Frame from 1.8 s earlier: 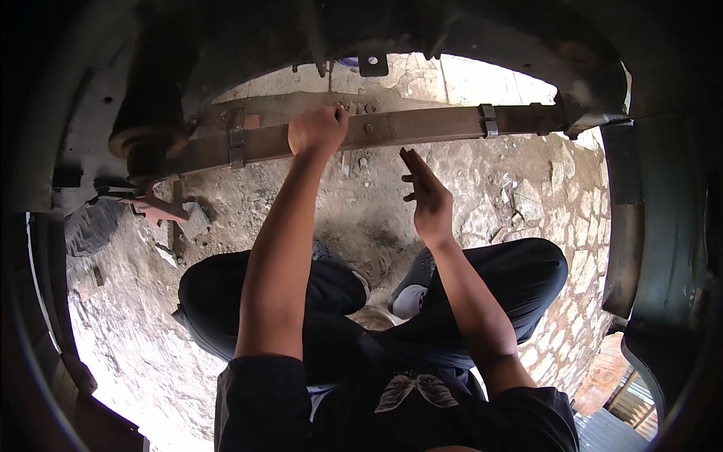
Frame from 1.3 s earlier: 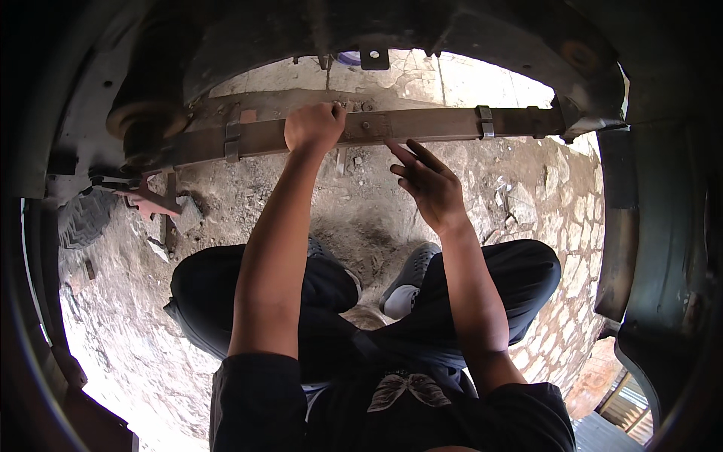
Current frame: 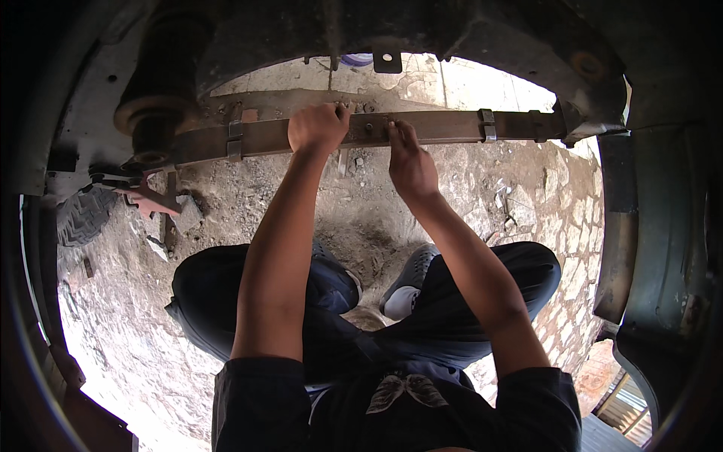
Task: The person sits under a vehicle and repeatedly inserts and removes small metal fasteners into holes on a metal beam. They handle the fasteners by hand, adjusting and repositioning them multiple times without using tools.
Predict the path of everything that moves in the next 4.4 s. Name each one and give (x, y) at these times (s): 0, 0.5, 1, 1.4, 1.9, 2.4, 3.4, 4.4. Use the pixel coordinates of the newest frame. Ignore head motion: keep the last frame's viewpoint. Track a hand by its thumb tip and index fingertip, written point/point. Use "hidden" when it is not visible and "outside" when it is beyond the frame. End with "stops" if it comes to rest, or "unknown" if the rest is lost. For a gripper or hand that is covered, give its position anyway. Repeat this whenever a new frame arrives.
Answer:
small piece of brown sandpaper: (395, 129) (390, 130) (394, 110) (394, 107) (376, 128) (380, 132) (381, 135) (397, 185)
left hand: (344, 109)/(330, 119) (342, 107)/(329, 118) (345, 107)/(330, 117) (347, 106)/(331, 116) (338, 109)/(323, 121) (340, 106)/(324, 115) (344, 110)/(324, 117) (359, 163)/(357, 166)
right hand: (399, 146)/(392, 126) (393, 146)/(393, 135) (389, 129)/(393, 117) (389, 127)/(392, 120) (378, 143)/(380, 142) (381, 153)/(387, 128) (379, 151)/(385, 125) (395, 190)/(395, 162)

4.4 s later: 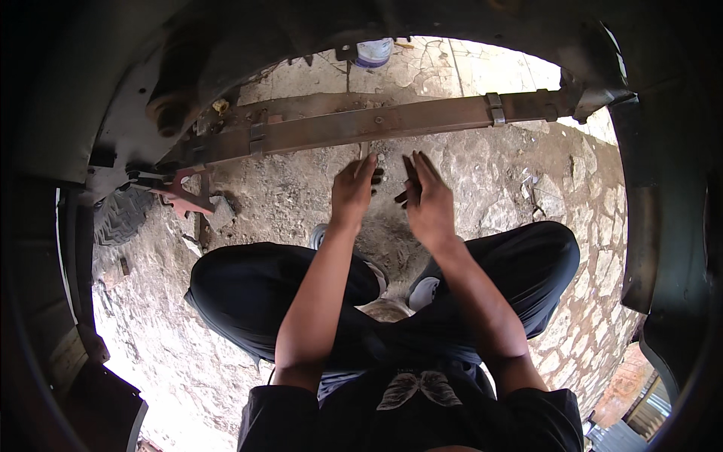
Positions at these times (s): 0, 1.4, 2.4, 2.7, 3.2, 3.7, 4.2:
small piece of brown sandpaper: (410, 173) (391, 151) (381, 143) (393, 143) (381, 190) (395, 165) (454, 131)
left hand: (372, 155)/(373, 159) (386, 128)/(384, 138) (382, 126)/(377, 135) (393, 129)/(364, 132) (370, 169)/(379, 173) (385, 163)/(390, 168) (396, 182)/(398, 173)
right hand: (408, 178)/(407, 151) (417, 165)/(412, 156) (443, 163)/(431, 153) (444, 166)/(436, 155) (403, 173)/(407, 161) (404, 164)/(403, 159) (446, 129)/(450, 123)

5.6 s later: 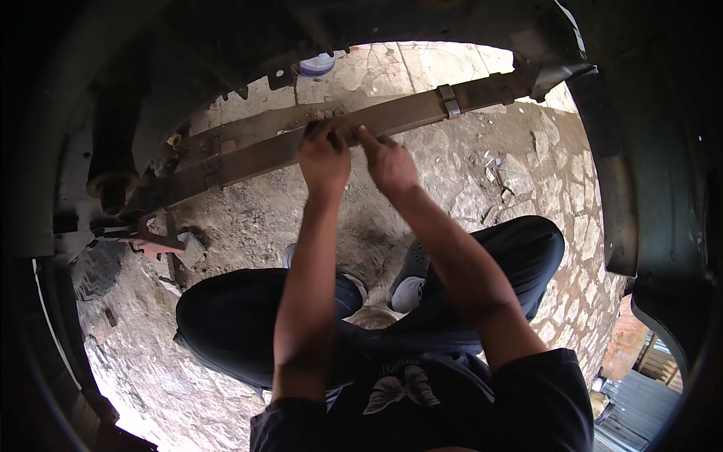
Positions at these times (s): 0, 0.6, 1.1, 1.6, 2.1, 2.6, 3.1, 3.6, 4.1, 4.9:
small piece of brown sandpaper: (357, 134) (439, 115) (436, 113) (424, 110) (400, 108) (390, 106) (379, 109) (370, 113) (339, 119) (345, 115)
left hand: (344, 131)/(340, 123) (330, 131)/(331, 129) (334, 131)/(336, 126) (332, 134)/(332, 129) (333, 133)/(333, 129) (334, 132)/(334, 126) (335, 128)/(333, 116) (334, 128)/(317, 108) (316, 130)/(301, 118) (316, 129)/(301, 121)
right hand: (377, 143)/(371, 124) (431, 128)/(426, 108) (437, 123)/(432, 105) (412, 123)/(413, 112) (399, 117)/(400, 115) (394, 112)/(394, 110) (382, 117)/(382, 111) (374, 117)/(371, 116) (346, 130)/(343, 119) (351, 124)/(346, 118)

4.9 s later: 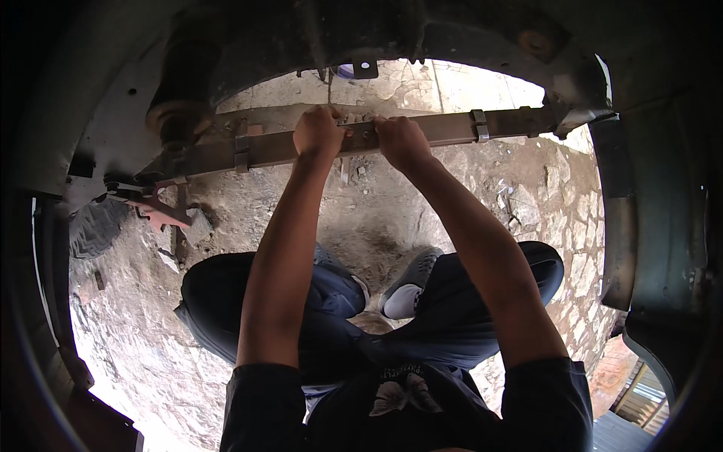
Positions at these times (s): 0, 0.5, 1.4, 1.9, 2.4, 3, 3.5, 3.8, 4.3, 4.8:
small piece of brown sandpaper: (378, 122) (378, 140) (376, 140) (374, 125) (314, 178) (271, 173) (343, 177) (386, 164) (392, 154) (349, 160)
left hand: (349, 131)/(336, 120) (347, 137)/(336, 119) (351, 161)/(343, 153) (346, 135)/(334, 126) (304, 172)/(298, 165) (266, 240)/(253, 189) (284, 157)/(267, 138) (328, 199)/(313, 163) (353, 174)/(332, 155) (384, 109)/(361, 90)
right hand: (384, 131)/(379, 125) (382, 143)/(379, 139) (379, 144)/(378, 144) (376, 135)/(377, 130) (314, 182)/(318, 169) (271, 164)/(267, 172) (348, 164)/(339, 173) (389, 154)/(382, 164) (395, 143)/(393, 153) (359, 147)/(348, 167)

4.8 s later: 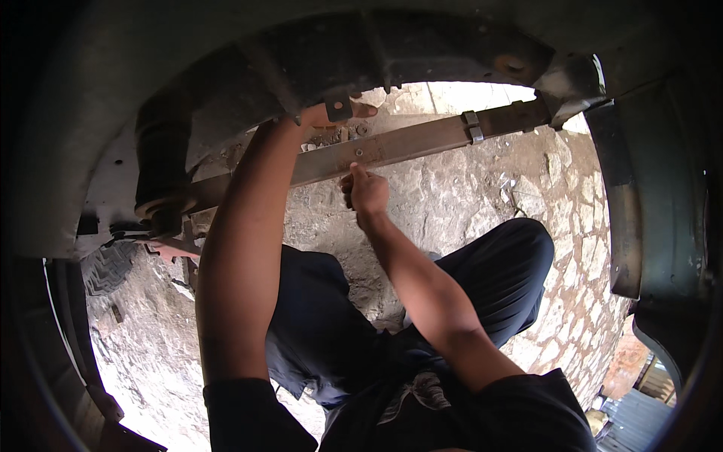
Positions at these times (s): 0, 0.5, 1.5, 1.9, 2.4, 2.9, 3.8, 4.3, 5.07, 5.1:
small piece of brown sandpaper: (350, 175) (380, 169) (381, 165) (359, 173) (365, 172) (381, 167) (360, 179) (397, 191) (465, 137) (463, 139)
left hand: (378, 123)/(354, 104) (368, 140)/(338, 133) (362, 147)/(341, 130) (349, 136)/(344, 121) (329, 124)/(328, 105) (344, 133)/(341, 126) (363, 126)/(338, 130) (369, 158)/(354, 154) stops
right hand: (359, 161)/(350, 182) (380, 155)/(368, 173) (381, 153)/(370, 169) (369, 157)/(359, 176) (369, 158)/(364, 178) (373, 156)/(369, 174) (356, 163)/(361, 181) (393, 186)/(398, 189) (465, 135)/(463, 127) (464, 139)/(463, 130)

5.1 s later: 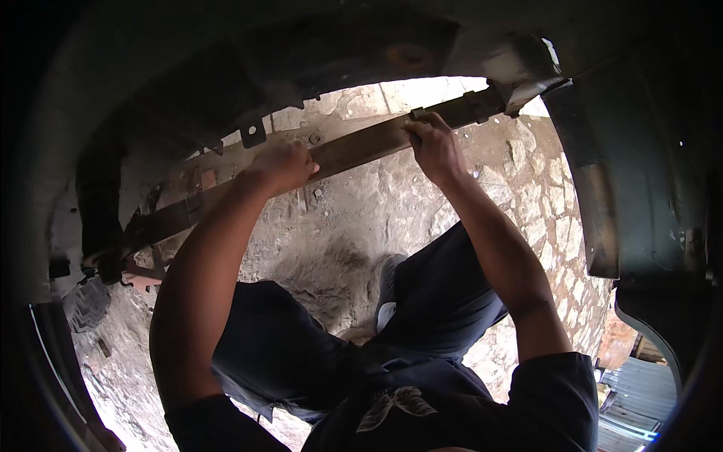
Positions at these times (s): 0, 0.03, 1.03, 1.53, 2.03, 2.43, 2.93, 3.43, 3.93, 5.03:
small piece of brown sandpaper: (411, 131) (409, 134) (387, 142) (387, 136) (364, 130) (358, 138) (347, 151) (348, 158) (352, 159) (360, 170)
left hand: (314, 169)/(302, 168) (315, 169)/(303, 167) (315, 172)/(305, 161) (313, 169)/(307, 163) (353, 129)/(354, 116) (346, 130)/(349, 127) (336, 142)/(336, 142) (341, 149)/(340, 148) (342, 150)/(343, 148) (360, 165)/(359, 166)
right hand: (410, 130)/(408, 122) (410, 133)/(408, 125) (389, 146)/(387, 140) (386, 138)/(381, 130) (377, 127)/(368, 130) (365, 147)/(360, 135) (362, 153)/(347, 143) (360, 161)/(350, 155) (363, 166)/(353, 157) (362, 176)/(362, 155)

